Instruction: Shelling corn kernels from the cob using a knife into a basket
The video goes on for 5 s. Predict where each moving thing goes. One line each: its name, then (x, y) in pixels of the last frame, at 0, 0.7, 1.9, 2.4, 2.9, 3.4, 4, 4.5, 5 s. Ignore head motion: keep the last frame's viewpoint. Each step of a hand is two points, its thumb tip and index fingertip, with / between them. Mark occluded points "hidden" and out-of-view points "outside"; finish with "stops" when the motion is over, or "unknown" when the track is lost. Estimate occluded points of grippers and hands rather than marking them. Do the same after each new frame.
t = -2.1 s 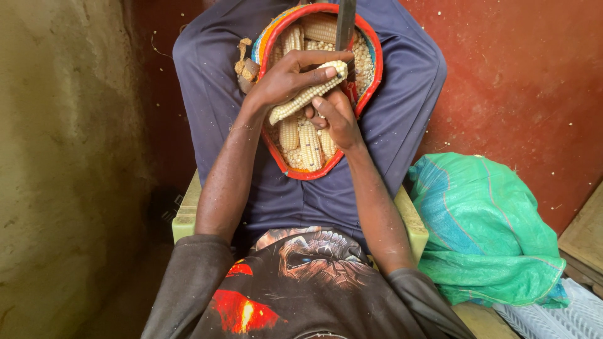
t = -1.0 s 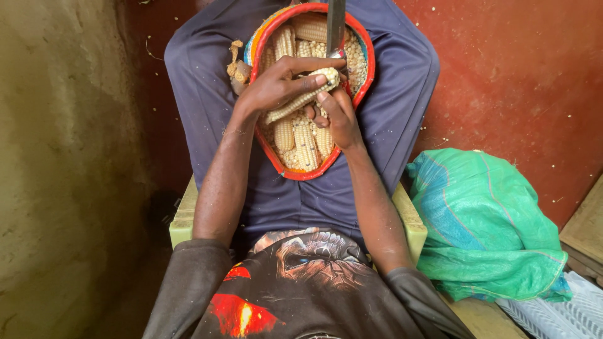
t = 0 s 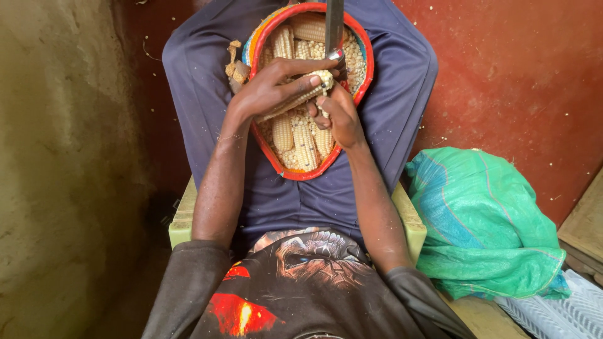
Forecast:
white corn cob, partly shelled: (298, 96) (296, 98) (296, 101) (296, 101) (297, 102) (296, 102) (294, 105) (290, 107) (289, 106)
left hand: (320, 80)/(337, 64) (319, 85)/(335, 69) (321, 86)/(335, 74) (321, 86)/(335, 74) (324, 90)/(338, 76) (324, 96)/(336, 79) (322, 94)/(337, 82) (315, 92)/(331, 85) (300, 106)/(315, 72)
right hand: (318, 96)/(313, 93) (327, 91)/(314, 89) (322, 94)/(314, 90) (321, 98)/(312, 88) (321, 98)/(315, 90) (324, 100)/(318, 95) (322, 105)/(313, 82) (316, 110)/(308, 88) (319, 94)/(305, 79)

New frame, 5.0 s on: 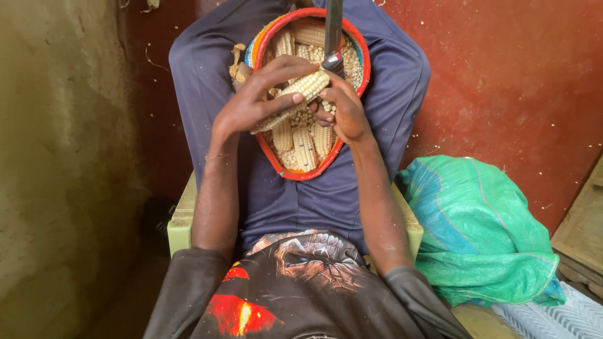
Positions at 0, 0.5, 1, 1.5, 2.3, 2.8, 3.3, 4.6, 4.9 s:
white corn cob, partly shelled: (291, 102) (289, 101) (296, 100) (299, 100) (301, 95) (301, 96) (301, 95) (290, 82) (297, 87)
left hand: (302, 100)/(317, 68) (300, 91)/(315, 70) (311, 93)/(323, 70) (308, 94)/(325, 71) (311, 86)/(326, 63) (310, 85)/(327, 65) (310, 81)/(325, 63) (295, 61)/(298, 35) (301, 61)/(310, 41)
right hand: (319, 92)/(306, 78) (317, 97)/(306, 77) (321, 96)/(313, 76) (321, 99)/(318, 87) (319, 97)/(314, 81) (316, 100)/(312, 84) (313, 100)/(311, 78) (302, 95)/(298, 95) (303, 99)/(301, 103)

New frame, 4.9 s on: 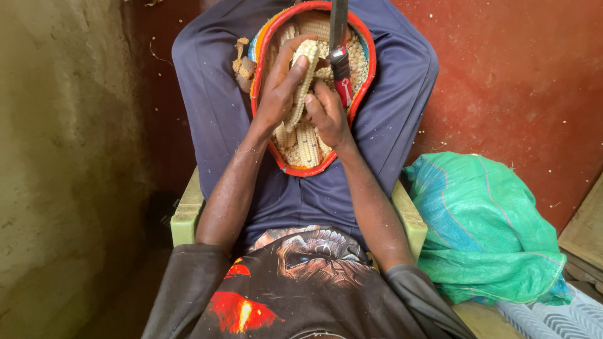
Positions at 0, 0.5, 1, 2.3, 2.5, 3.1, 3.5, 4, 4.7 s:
white corn cob, partly shelled: (301, 85) (302, 88) (298, 86) (277, 75) (278, 75) (277, 73) (278, 75) (280, 75) (284, 76)
left hand: (305, 59)/(314, 38) (303, 57)/(313, 42) (293, 51)/(308, 40) (256, 42)/(271, 39) (254, 45)/(271, 40) (253, 42)/(269, 34) (258, 40)/(271, 29) (265, 40)/(273, 26) (271, 42)/(273, 26)
right hand: (306, 97)/(305, 101) (312, 94)/(302, 96) (307, 95)/(299, 97) (293, 103)/(286, 86) (302, 95)/(292, 98) (299, 106)/(291, 88) (297, 107)/(288, 95) (297, 106)/(288, 98) (302, 108)/(292, 95)

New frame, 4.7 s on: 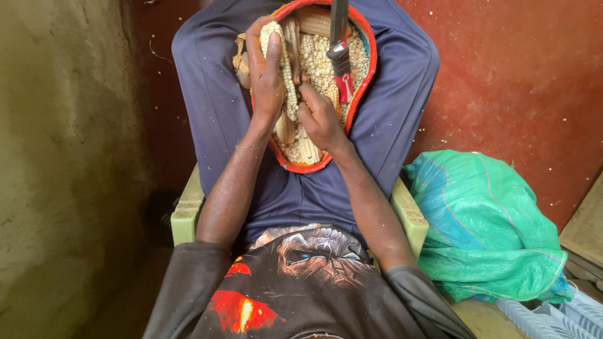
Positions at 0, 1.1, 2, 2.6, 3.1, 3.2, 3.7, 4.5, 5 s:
white corn cob, partly shelled: (284, 72) (287, 73) (299, 83) (300, 88) (307, 92) (308, 93) (302, 96) (283, 111) (293, 101)
left hand: (271, 37)/(273, 21) (279, 37)/(286, 22) (303, 44)/(309, 24) (299, 42)/(305, 31) (316, 58)/(313, 37) (312, 57)/(311, 38) (301, 57)/(308, 46) (280, 82)/(293, 75) (285, 73)/(300, 65)
right hand: (302, 104)/(292, 91) (305, 100)/(300, 97) (308, 91)/(302, 88) (310, 85)/(304, 78) (313, 93)/(309, 78) (315, 90)/(310, 73) (309, 91)/(310, 94) (287, 97)/(283, 77) (304, 89)/(295, 75)

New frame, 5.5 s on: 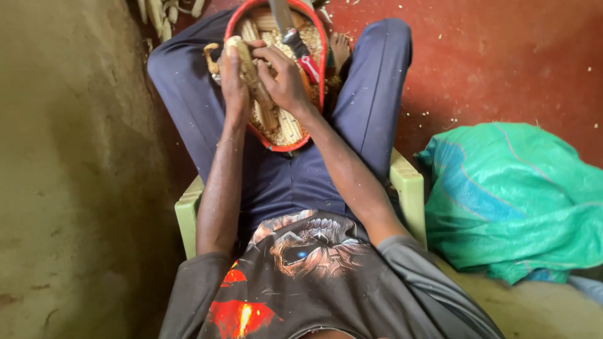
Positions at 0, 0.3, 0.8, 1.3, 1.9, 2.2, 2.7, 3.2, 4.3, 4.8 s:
white corn cob, partly shelled: (250, 75) (242, 81) (248, 80) (248, 72) (251, 70) (256, 72) (258, 63) (250, 68) (261, 64) (260, 64)
left hand: (232, 52)/(244, 45) (226, 49)/(235, 48) (258, 59)/(251, 56) (250, 46)/(259, 45) (253, 44)/(264, 41) (254, 48)/(261, 43) (250, 41)/(260, 43) (255, 44)/(258, 47) (255, 48)/(265, 34) (256, 46)/(267, 30)
right hand: (259, 62)/(250, 55) (268, 64)/(261, 68) (262, 55)/(253, 54) (263, 39)/(250, 40) (255, 31)/(239, 29) (252, 32)/(239, 34) (254, 26)/(238, 24) (253, 36)/(246, 30) (282, 49)/(271, 46) (279, 56)/(268, 49)

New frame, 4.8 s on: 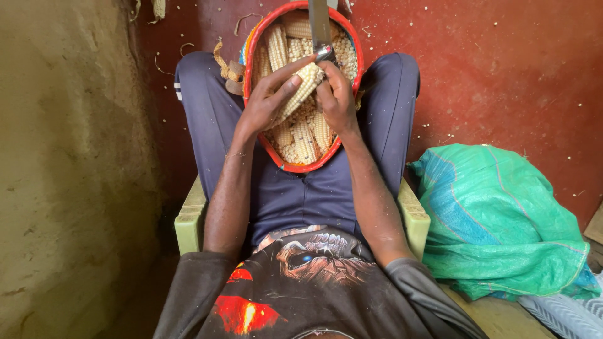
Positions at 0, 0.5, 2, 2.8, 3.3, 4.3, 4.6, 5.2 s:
white corn cob, partly shelled: (298, 91) (298, 90) (297, 85) (293, 84) (294, 85) (291, 82) (291, 83) (284, 83)
left hand: (303, 80)/(314, 58) (302, 77)/(313, 55) (296, 72)/(307, 49) (292, 70)/(297, 60) (296, 73)/(303, 58) (291, 68)/(295, 52) (287, 68)/(294, 51) (281, 65)/(287, 50)
right hand: (319, 82)/(307, 70) (319, 81)/(308, 65) (313, 83)/(309, 59) (304, 82)/(306, 56) (310, 77)/(307, 63) (301, 86)/(291, 70) (301, 84)/(302, 90) (292, 92)/(290, 79)

